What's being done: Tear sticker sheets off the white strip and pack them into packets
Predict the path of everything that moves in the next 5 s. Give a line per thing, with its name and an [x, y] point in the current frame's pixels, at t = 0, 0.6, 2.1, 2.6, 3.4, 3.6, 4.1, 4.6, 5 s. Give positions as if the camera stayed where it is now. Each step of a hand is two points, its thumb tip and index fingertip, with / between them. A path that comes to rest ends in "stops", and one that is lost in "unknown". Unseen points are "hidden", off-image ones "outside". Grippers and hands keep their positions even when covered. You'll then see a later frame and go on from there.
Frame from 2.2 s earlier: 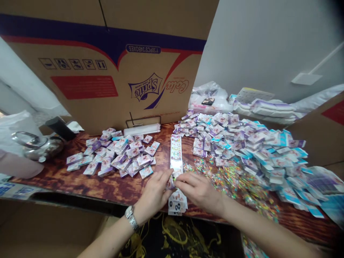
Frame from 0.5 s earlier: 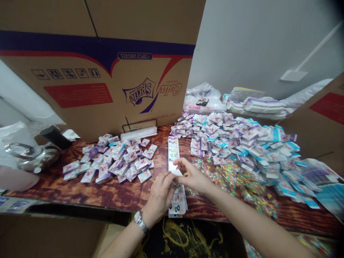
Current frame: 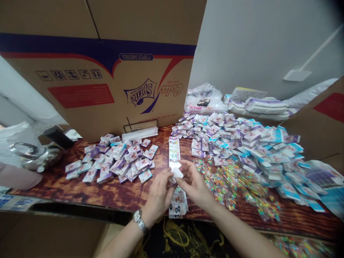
small purple and white packet: [174, 177] [171, 178] [171, 182] [169, 179] [105, 139] hidden hidden hidden hidden
left hand: [170, 185]/[174, 174] [169, 183]/[169, 167] [170, 186]/[165, 164] [167, 184]/[162, 163] [128, 152]/[116, 137] [136, 162]/[134, 149] [144, 164]/[142, 151] [181, 199]/[181, 184] [180, 196]/[182, 188]
right hand: [178, 177]/[176, 167] [175, 176]/[172, 175] [176, 183]/[172, 175] [172, 187]/[170, 170] [181, 163]/[178, 152] [178, 170]/[174, 156] [174, 174]/[171, 157] [174, 167]/[170, 159] [178, 161]/[174, 160]

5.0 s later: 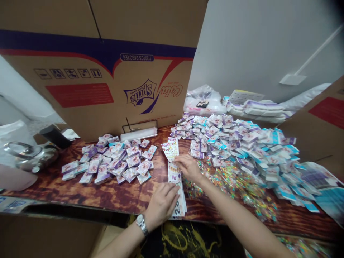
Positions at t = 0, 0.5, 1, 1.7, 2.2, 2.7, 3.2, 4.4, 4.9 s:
white nail sticker sheet: [170, 151] [164, 190] [167, 182] [169, 182] [174, 181] [182, 173] [197, 152] hidden [183, 175]
small purple and white packet: hidden hidden hidden hidden hidden hidden [202, 148] [172, 184] [168, 187]
left hand: [179, 197]/[181, 189] [163, 170]/[173, 173] [174, 185]/[177, 183] [167, 177]/[173, 183] [172, 187]/[173, 184] [174, 185]/[172, 180] [178, 187]/[181, 184] [175, 190]/[173, 173] [172, 192]/[172, 177]
right hand: [177, 162]/[174, 161] [179, 211]/[168, 212] [179, 178]/[171, 173] [175, 186]/[169, 185] [174, 183]/[176, 187] [185, 167]/[184, 169] [196, 155]/[198, 157] unknown

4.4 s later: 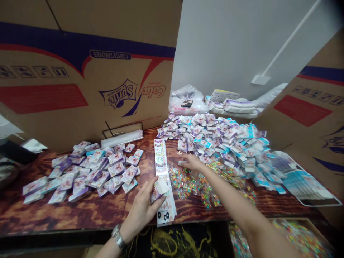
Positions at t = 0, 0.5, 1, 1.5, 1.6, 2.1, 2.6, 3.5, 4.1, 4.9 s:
white nail sticker sheet: hidden [169, 180] [164, 182] [162, 185] [161, 185] [159, 187] [157, 186] hidden hidden hidden
left hand: [162, 195]/[159, 177] [159, 198]/[158, 182] [154, 201]/[159, 185] [154, 201]/[158, 185] [154, 201]/[158, 185] [154, 198]/[159, 180] [155, 194]/[156, 175] [155, 195]/[158, 181] [158, 194]/[154, 175] [155, 196]/[148, 175]

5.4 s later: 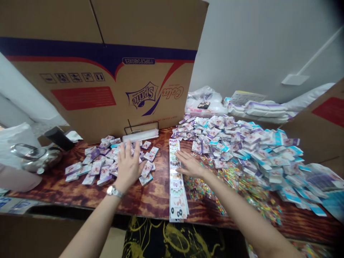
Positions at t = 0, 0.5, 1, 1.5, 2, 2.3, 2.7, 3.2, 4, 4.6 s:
white nail sticker sheet: [175, 153] [175, 153] [167, 197] [172, 185] [174, 184] [178, 183] [174, 183] [192, 151] [190, 155] [189, 158]
small purple and white packet: hidden hidden hidden hidden hidden hidden hidden [198, 147] [185, 183] [173, 182]
left hand: [148, 161]/[142, 146] [181, 202]/[182, 187] [167, 171]/[174, 175] [177, 187]/[183, 189] [171, 181]/[177, 184] [175, 190]/[177, 182] [172, 185]/[169, 178] [176, 185]/[177, 183] [175, 184]/[183, 175] [173, 186]/[172, 175]
right hand: [177, 169]/[175, 154] [176, 170]/[172, 165] [184, 216]/[170, 212] [185, 179]/[175, 171] [178, 194]/[170, 191] [175, 188]/[175, 181] [175, 179]/[177, 181] [190, 153]/[191, 149] [183, 176]/[181, 176] [188, 154]/[189, 153]

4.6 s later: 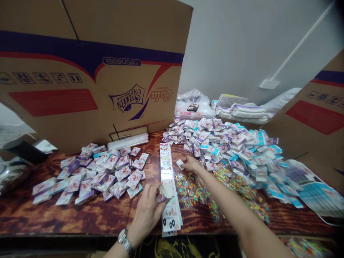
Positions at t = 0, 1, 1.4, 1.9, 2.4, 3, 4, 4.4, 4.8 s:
white nail sticker sheet: [181, 164] hidden hidden [162, 192] [161, 194] hidden hidden hidden hidden
small purple and white packet: [163, 193] [156, 203] [157, 202] [161, 197] [160, 198] [163, 197] [161, 199] [161, 196] [159, 197]
small bag of colorful beads: [188, 172] [162, 195] [159, 197] hidden hidden hidden hidden hidden hidden
left hand: [164, 198]/[163, 185] [162, 208]/[163, 190] [161, 206]/[162, 188] [158, 204]/[160, 185] [159, 201]/[158, 182] [162, 204]/[164, 192] [159, 204]/[162, 189] [159, 204]/[158, 183] [159, 204]/[152, 180]
right hand: [180, 159]/[180, 158] [167, 202]/[170, 205] [167, 203]/[161, 206] [165, 193]/[163, 189] [168, 199]/[160, 196] [167, 196]/[162, 186] [167, 198]/[161, 194] [166, 196]/[160, 194] [164, 209]/[157, 196]

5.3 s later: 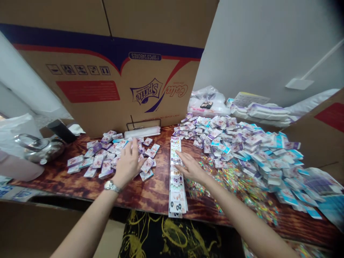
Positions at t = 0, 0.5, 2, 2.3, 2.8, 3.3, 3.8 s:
white nail sticker sheet: [176, 152] [175, 151] [175, 179] [171, 182] [174, 185] [174, 184] [195, 148]
left hand: [148, 158]/[139, 141] [180, 203]/[183, 185] [178, 187]/[181, 191] [166, 173]/[180, 180] [172, 182]/[178, 182] [172, 188]/[172, 183] [173, 183]/[171, 177]
right hand: [176, 168]/[175, 153] [175, 172]/[173, 158] [184, 175]/[178, 170] [179, 195]/[170, 188] [176, 187]/[174, 184] [174, 187]/[176, 190] [196, 151]/[195, 151]

